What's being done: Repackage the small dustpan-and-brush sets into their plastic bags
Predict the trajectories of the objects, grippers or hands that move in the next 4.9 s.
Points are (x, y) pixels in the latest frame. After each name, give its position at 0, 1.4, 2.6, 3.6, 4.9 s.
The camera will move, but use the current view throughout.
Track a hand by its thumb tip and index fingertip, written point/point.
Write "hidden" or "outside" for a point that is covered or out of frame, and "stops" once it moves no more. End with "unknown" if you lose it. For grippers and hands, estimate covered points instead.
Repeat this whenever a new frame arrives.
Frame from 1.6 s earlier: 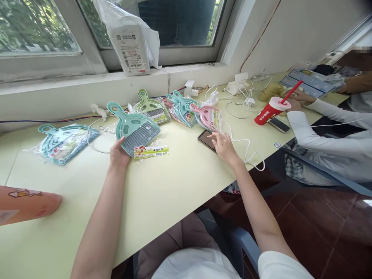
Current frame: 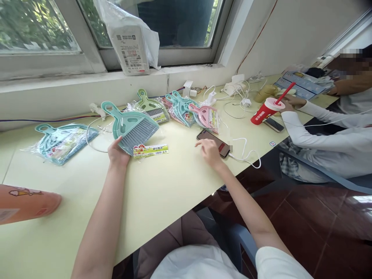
mint green dustpan: (131, 127) (120, 137) (135, 142) (141, 135) (122, 142)
small mint brush with blue bristles: (135, 132) (125, 140) (140, 144) (145, 138) (167, 150)
clear plastic bag: (134, 129) (119, 140) (107, 135) (92, 154) (92, 154)
left hand: (123, 136)/(124, 130) (101, 149)/(112, 142) (87, 150)/(97, 142) (111, 141)/(129, 140) (101, 147)/(109, 154)
right hand: (204, 149)/(196, 147) (146, 152)/(140, 155) (151, 142)/(152, 141) (159, 139)/(159, 137) (165, 146)/(166, 145)

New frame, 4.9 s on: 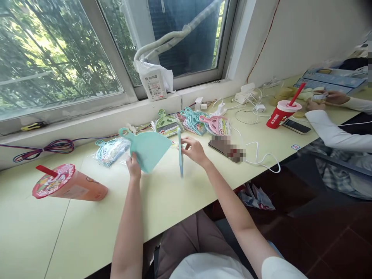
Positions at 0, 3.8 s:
mint green dustpan: (148, 149) (158, 166)
small mint brush with blue bristles: (181, 153) (193, 161)

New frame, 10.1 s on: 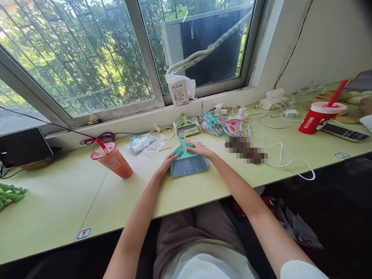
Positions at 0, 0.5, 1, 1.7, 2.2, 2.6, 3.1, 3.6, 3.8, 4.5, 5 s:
mint green dustpan: (188, 161) (183, 156) (189, 157) (185, 155) (187, 154) (186, 152) (167, 139) (171, 142) (174, 143) (179, 145) (173, 141)
small mint brush with blue bristles: (188, 161) (183, 155) (188, 157) (185, 156) (187, 155) (186, 153) (170, 140) (174, 142) (175, 145) (180, 145) (174, 141)
colorful paper label card: hidden hidden hidden hidden hidden hidden (192, 144) (195, 138) (189, 141) (184, 154) (180, 144)
left hand: (179, 156)/(181, 152) (174, 146)/(177, 147) (179, 151)/(182, 148) (177, 148)/(179, 145) (179, 148)/(181, 147) (177, 148)/(178, 149) (168, 147)/(164, 143) (170, 146)/(167, 144) (172, 145)/(171, 144) (180, 153)/(177, 146) (175, 149)/(170, 145)
right hand: (185, 149)/(187, 145) (180, 145)/(184, 146) (185, 145)/(187, 145) (183, 144)/(186, 144) (184, 143)/(187, 142) (187, 135)/(185, 140) (196, 150)/(195, 143) (196, 137)/(194, 137) (190, 137)/(186, 138) (185, 146)/(183, 146) (182, 143)/(183, 139)

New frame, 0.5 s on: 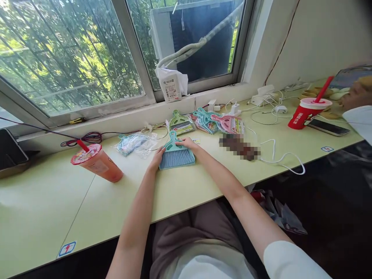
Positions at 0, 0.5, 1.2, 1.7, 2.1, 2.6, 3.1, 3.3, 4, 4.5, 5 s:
mint green dustpan: (176, 155) (182, 156) (178, 155) (180, 153) (179, 151) (158, 138) (163, 141) (166, 143) (171, 144) (165, 140) (169, 139)
small mint brush with blue bristles: (176, 155) (181, 156) (178, 155) (180, 154) (179, 152) (161, 139) (166, 141) (167, 144) (172, 145) (166, 140) (170, 139)
colorful paper label card: hidden hidden hidden hidden hidden (185, 142) (188, 136) (182, 139) (177, 153) (173, 143) (177, 138)
left hand: (166, 146)/(169, 146) (172, 150)/(174, 147) (169, 148)/(171, 144) (171, 148)/(173, 146) (170, 148)/(170, 148) (160, 147)/(155, 143) (162, 146)/(158, 144) (164, 145)/(162, 144) (172, 152)/(170, 146) (167, 149)/(162, 145) (157, 143)/(159, 143)
right hand: (172, 144)/(176, 145) (178, 144)/(179, 144) (175, 143)/(178, 143) (176, 142)/(180, 141) (180, 134)/(178, 138) (189, 148)/(188, 142) (188, 135)/(186, 135) (183, 135)/(179, 137) (177, 145)/(175, 145) (175, 142)/(175, 138) (177, 143)/(177, 139)

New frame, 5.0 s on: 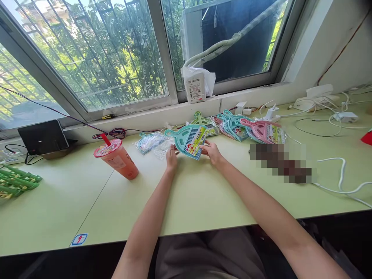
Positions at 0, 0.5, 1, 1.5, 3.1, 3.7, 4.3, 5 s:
mint green dustpan: (189, 140) (199, 137) (196, 142) (189, 143) (190, 144) (185, 142) (187, 141) (192, 137)
small mint brush with blue bristles: (191, 140) (200, 137) (197, 142) (191, 143) (191, 144) (187, 142) (188, 141) (194, 138)
colorful paper label card: (198, 141) (206, 137) (203, 142) (197, 143) (198, 144) (193, 145) (195, 143) (198, 142)
clear plastic bag: (163, 146) (169, 144) (164, 147) (158, 146) (176, 138) (178, 132) (179, 132) (185, 130)
left hand: (176, 144)/(178, 144) (164, 155)/(171, 152) (172, 152)/(170, 149) (160, 149)/(161, 147) (179, 155)/(177, 140) (180, 146)/(182, 144) (170, 143)/(175, 141) (185, 145)/(183, 142)
right hand: (198, 146)/(199, 142) (207, 142)/(208, 139) (205, 146)/(204, 142) (202, 147)/(199, 143) (200, 148)/(200, 144) (193, 149)/(195, 144) (196, 148)/(199, 144) (198, 147)/(201, 143)

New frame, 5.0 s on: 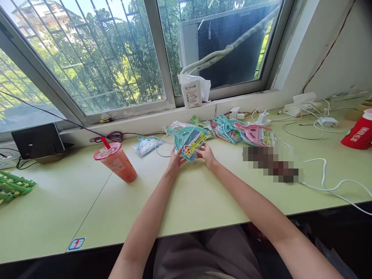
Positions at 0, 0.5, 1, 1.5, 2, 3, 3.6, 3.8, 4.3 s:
mint green dustpan: (189, 140) (189, 143) (199, 146) (193, 144) (193, 143) (188, 147) stops
small mint brush with blue bristles: (191, 141) (191, 144) (200, 147) (194, 145) (194, 143) (191, 147) stops
colorful paper label card: (195, 145) (196, 149) (205, 152) (199, 148) (199, 145) (194, 148) stops
clear plastic bag: (183, 134) (184, 136) (195, 140) (188, 137) (189, 137) (181, 142) stops
left hand: (183, 148)/(180, 145) (191, 156)/(181, 147) (202, 163)/(190, 148) (196, 160)/(183, 148) (197, 155)/(180, 145) (185, 156)/(189, 147) (186, 152)/(183, 155) (186, 152)/(183, 155) (182, 151)/(183, 155)
right hand: (195, 150)/(198, 146) (200, 144)/(201, 143) (206, 140)/(210, 140) (198, 143)/(205, 136) (195, 147)/(204, 140) (190, 152)/(198, 144) stops

